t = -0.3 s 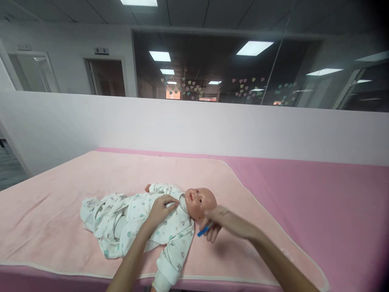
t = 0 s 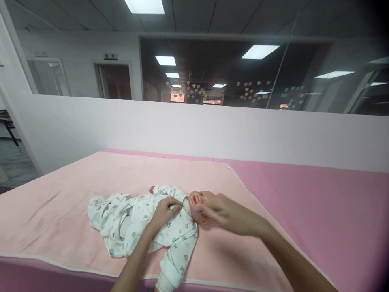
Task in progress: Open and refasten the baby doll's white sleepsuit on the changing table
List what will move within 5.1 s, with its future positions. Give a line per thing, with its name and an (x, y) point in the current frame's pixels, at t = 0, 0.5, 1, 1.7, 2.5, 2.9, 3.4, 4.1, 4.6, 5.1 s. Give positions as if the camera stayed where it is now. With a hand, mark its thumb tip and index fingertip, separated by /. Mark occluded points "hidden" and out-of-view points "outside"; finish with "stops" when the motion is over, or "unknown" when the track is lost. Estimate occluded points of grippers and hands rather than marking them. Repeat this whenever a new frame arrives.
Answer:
left hand: (179, 206)/(183, 205) (180, 207)/(182, 205) (179, 207)/(180, 204) (176, 207)/(179, 204) (176, 207)/(179, 205) (175, 202)/(171, 196) (176, 203)/(173, 200) (176, 205)/(173, 197) (174, 206)/(170, 202) (173, 204)/(170, 202)
right hand: (208, 198)/(208, 221) (214, 221)/(214, 230) (218, 226)/(222, 231) (223, 225)/(226, 216) (182, 211)/(176, 197) (178, 207)/(176, 197) (179, 206)/(175, 200) (180, 205)/(179, 202) (178, 209)/(171, 205) (176, 205)/(171, 200)

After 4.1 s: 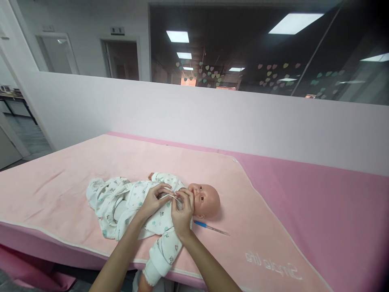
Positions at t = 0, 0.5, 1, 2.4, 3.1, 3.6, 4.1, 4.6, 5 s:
left hand: (172, 196)/(171, 187) (171, 196)/(167, 192) (170, 194)/(166, 191) (171, 196)/(170, 193) (168, 193)/(169, 192) (154, 200)/(158, 198) (154, 200)/(155, 202) (158, 203)/(159, 200) (151, 200)/(151, 198)
right hand: (177, 196)/(175, 193) (174, 200)/(167, 195) (172, 195)/(168, 190) (172, 198)/(169, 199) (177, 195)/(174, 190) (168, 199)/(166, 197) (162, 202)/(162, 202) (164, 201)/(164, 203) (166, 203)/(164, 204)

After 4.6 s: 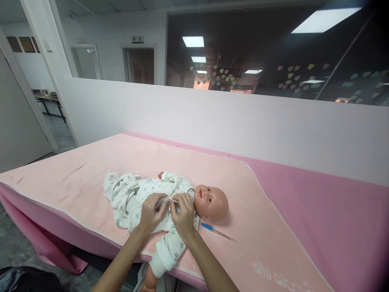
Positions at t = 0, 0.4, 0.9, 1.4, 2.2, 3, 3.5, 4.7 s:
glass thermometer with blue cap: (218, 233) (218, 233) (218, 233) (218, 233) (218, 233) (215, 225) hidden hidden
baby doll's white patterned sleepsuit: (149, 201) (150, 202) (154, 207) (154, 207) (153, 206) (156, 210) stops
left hand: (166, 201)/(167, 198) (160, 198)/(160, 196) (150, 206)/(153, 204) (151, 205)/(153, 200) (143, 203)/(142, 203) (173, 181)/(173, 186) (173, 185)/(176, 189) (169, 185)/(172, 182)
right hand: (173, 200)/(172, 201) (174, 202)/(172, 203) (174, 200)/(173, 202) (173, 200)/(173, 203) (192, 222)/(187, 213) (229, 237)/(224, 233) (188, 185)/(183, 185) (201, 198)/(194, 199)

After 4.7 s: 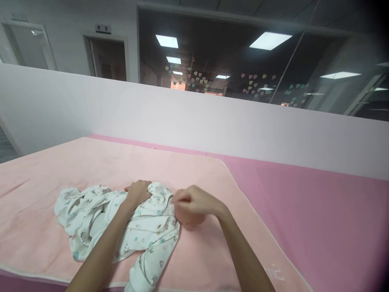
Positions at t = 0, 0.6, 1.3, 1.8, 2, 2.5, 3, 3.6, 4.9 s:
left hand: (146, 192)/(150, 188) (146, 191)/(151, 185) (145, 191)/(152, 184) (147, 190)/(152, 183) (148, 190)/(152, 183) (147, 190)/(152, 184) (146, 191)/(152, 183) (147, 190)/(152, 183) (152, 181)/(153, 179)
right hand: (179, 203)/(172, 206) (203, 184)/(199, 180) (203, 187)/(196, 186) (218, 185)/(214, 181) (206, 188)/(198, 184) (210, 189)/(206, 186) (213, 187)/(207, 184) (210, 187)/(204, 184) (160, 191)/(161, 197)

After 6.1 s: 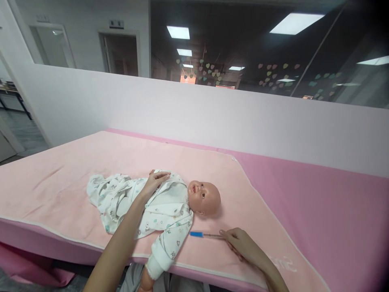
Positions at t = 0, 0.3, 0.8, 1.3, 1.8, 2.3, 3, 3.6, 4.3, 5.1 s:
left hand: (169, 176)/(170, 175) (171, 177)/(172, 176) (172, 182)/(174, 181) (174, 189)/(175, 188) (175, 190)/(176, 188) (174, 193)/(178, 190) (173, 190)/(176, 187) (172, 192)/(174, 189) stops
right hand: (220, 230)/(232, 247) (221, 215)/(232, 232) (176, 192)/(175, 197) (175, 196)/(168, 194) (174, 194)/(168, 191) (176, 194)/(172, 189) (176, 194)/(173, 189) (176, 196)/(170, 190) (178, 198)/(170, 194) (175, 196)/(170, 192)

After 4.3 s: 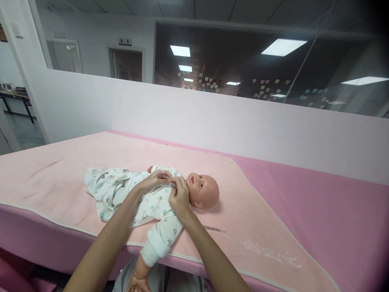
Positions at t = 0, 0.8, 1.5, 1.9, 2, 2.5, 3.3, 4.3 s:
left hand: (172, 182)/(172, 180) (171, 180)/(172, 180) (173, 180)/(173, 178) (171, 181)/(172, 181) (171, 181)/(173, 181) (171, 181)/(173, 181) (169, 179)/(171, 181) (169, 173)/(170, 174)

